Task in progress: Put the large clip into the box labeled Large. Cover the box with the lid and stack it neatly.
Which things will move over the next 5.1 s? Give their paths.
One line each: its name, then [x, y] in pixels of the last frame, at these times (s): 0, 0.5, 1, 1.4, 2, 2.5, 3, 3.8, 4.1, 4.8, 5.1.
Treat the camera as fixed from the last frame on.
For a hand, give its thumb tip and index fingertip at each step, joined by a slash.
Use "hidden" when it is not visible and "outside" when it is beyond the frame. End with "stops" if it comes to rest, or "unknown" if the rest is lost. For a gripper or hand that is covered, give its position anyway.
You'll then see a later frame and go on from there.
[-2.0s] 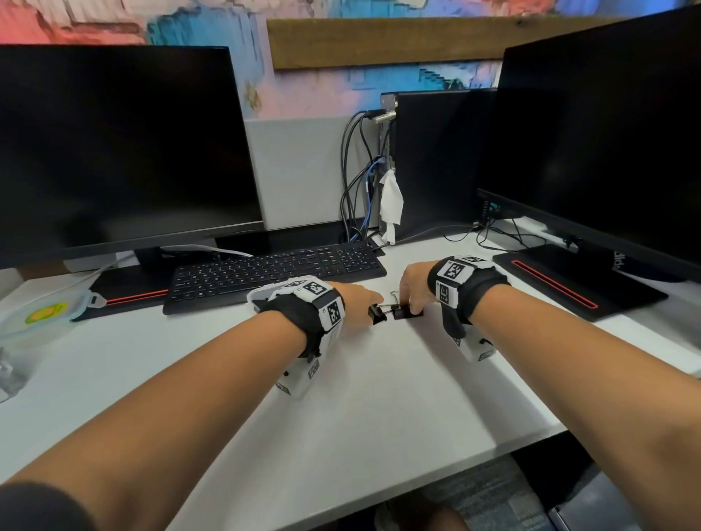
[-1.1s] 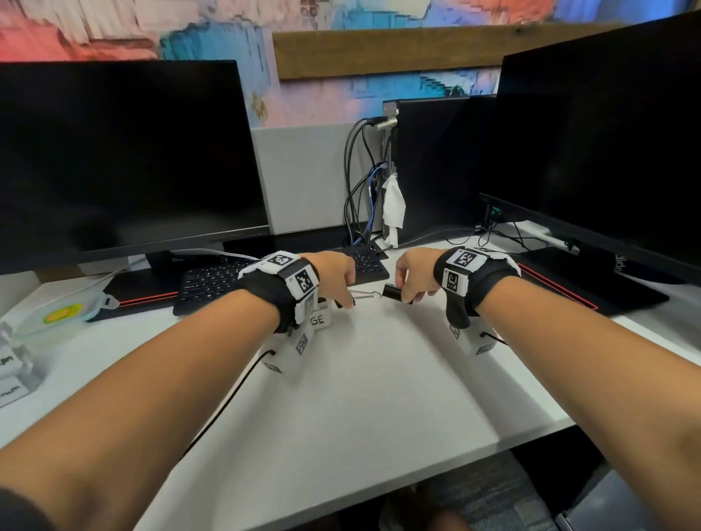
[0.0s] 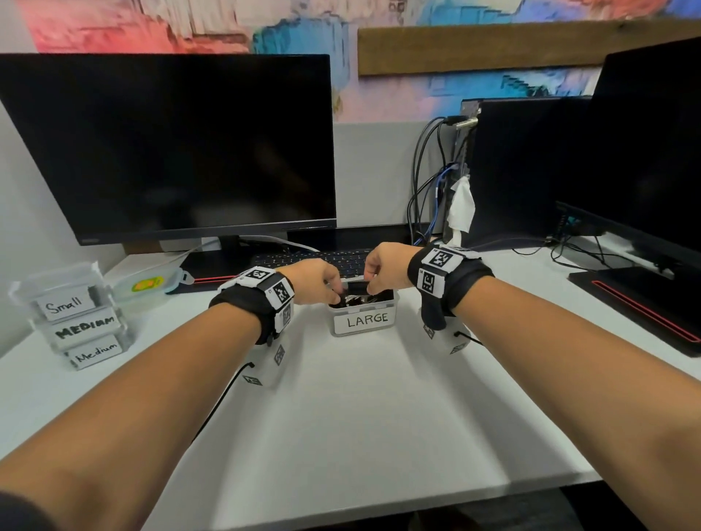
large black binder clip: [358, 287] [349, 283] [348, 284] [349, 281] [365, 265] [370, 284] [369, 288] hidden hidden hidden hidden
left hand: [337, 300]/[340, 298] [343, 304]/[340, 289] [345, 305]/[342, 288] [341, 303]/[340, 290] [346, 304]/[335, 272] [344, 292]/[343, 287] [339, 288]/[342, 288] [308, 290]/[299, 274] [233, 329]/[220, 295] [157, 373]/[158, 337] [147, 375]/[158, 334]
right hand: [369, 290]/[370, 284] [347, 289]/[363, 280] [343, 289]/[347, 276] [353, 270]/[349, 273] [365, 250]/[373, 251] [365, 277]/[368, 279] [374, 288]/[375, 278] [349, 267]/[353, 272] [281, 272]/[284, 275] [170, 286]/[169, 284] [170, 288]/[170, 287]

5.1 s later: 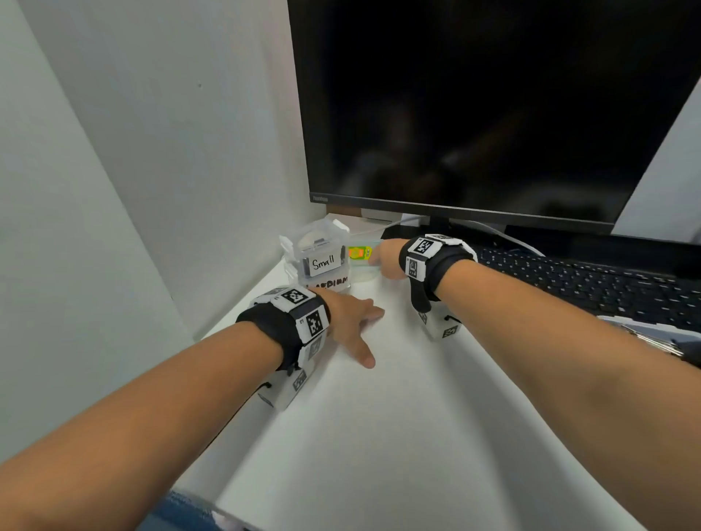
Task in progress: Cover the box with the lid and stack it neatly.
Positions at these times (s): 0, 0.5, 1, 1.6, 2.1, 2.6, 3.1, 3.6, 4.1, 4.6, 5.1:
clear lid with yellow-green sticker: [360, 253] [381, 273] [428, 320] [428, 330] [441, 324] [610, 312] [670, 339] [663, 339] [664, 341] [666, 344] [668, 345]
left hand: [373, 363]/[375, 314] [392, 338]/[381, 292] [405, 324]/[387, 310] [405, 332]/[384, 315] [406, 315]/[399, 324] [552, 294]/[543, 304] [612, 317]/[587, 318] [605, 315]/[586, 322] [620, 324]/[599, 308] [657, 371]/[604, 302] [662, 373]/[596, 299]
right hand: [387, 265]/[381, 262] [403, 280]/[412, 275] [463, 319]/[466, 303] [481, 359]/[477, 326] [493, 327]/[486, 316] [685, 313]/[663, 305] outside outside outside/[699, 328] outside outside/[686, 335]

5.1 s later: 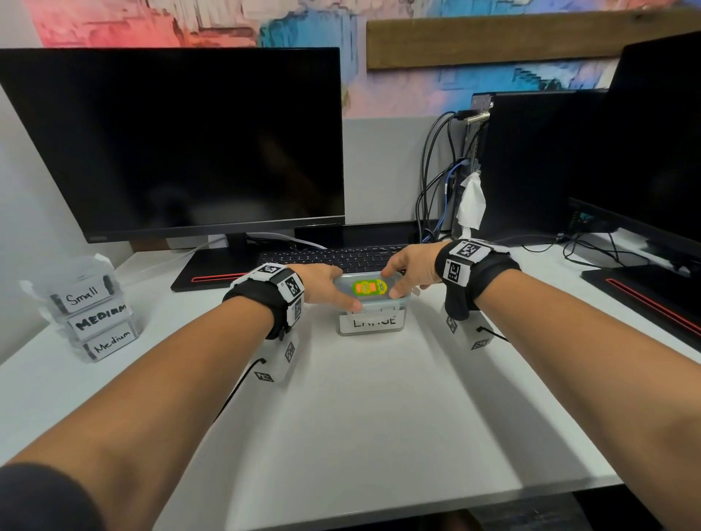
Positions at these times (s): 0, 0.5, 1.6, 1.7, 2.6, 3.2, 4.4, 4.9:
left hand: [361, 306]/[335, 270] [360, 306]/[336, 269] [362, 320]/[351, 269] [363, 320]/[354, 269] [362, 321]/[357, 281] [357, 323]/[339, 293] [336, 286]/[329, 289] [349, 286]/[329, 275]
right hand: [388, 299]/[382, 279] [387, 306]/[378, 280] [396, 310]/[385, 284] [398, 313]/[387, 285] [395, 321]/[381, 275] [378, 311]/[400, 282] unknown

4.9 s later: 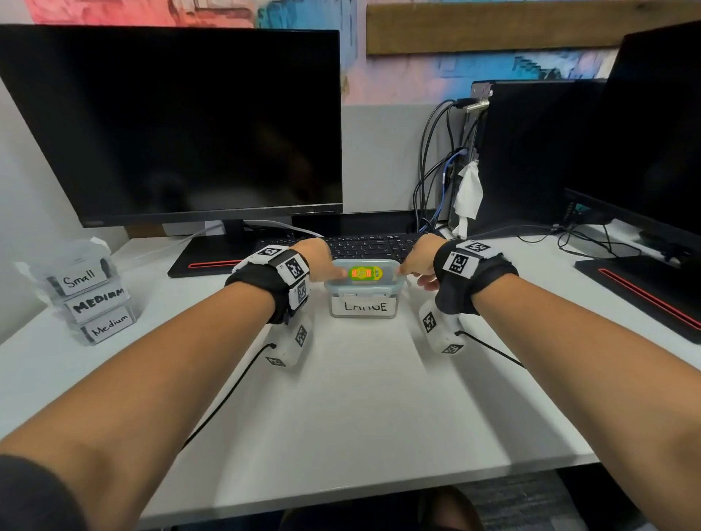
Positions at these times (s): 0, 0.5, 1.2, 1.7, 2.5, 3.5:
clear lid with yellow-green sticker: [365, 273] [365, 273] [346, 272] [243, 285] [195, 280] [330, 275]
clear box labeled LARGE: [364, 301] [364, 300] [345, 301] [247, 312] [200, 307] [333, 302]
stack of clear boxes labeled Small and Medium: [91, 297] [91, 297] [91, 297] [91, 297] [109, 292] [267, 283]
left hand: [346, 272]/[326, 261] [349, 303]/[341, 276] [328, 315]/[323, 272] [184, 273]/[154, 209] [105, 300]/[74, 280] [253, 294]/[247, 260]
right hand: [398, 272]/[408, 275] [377, 305]/[383, 262] [361, 303]/[362, 263] [255, 313]/[264, 284] [202, 307]/[212, 277] [349, 298]/[344, 271]

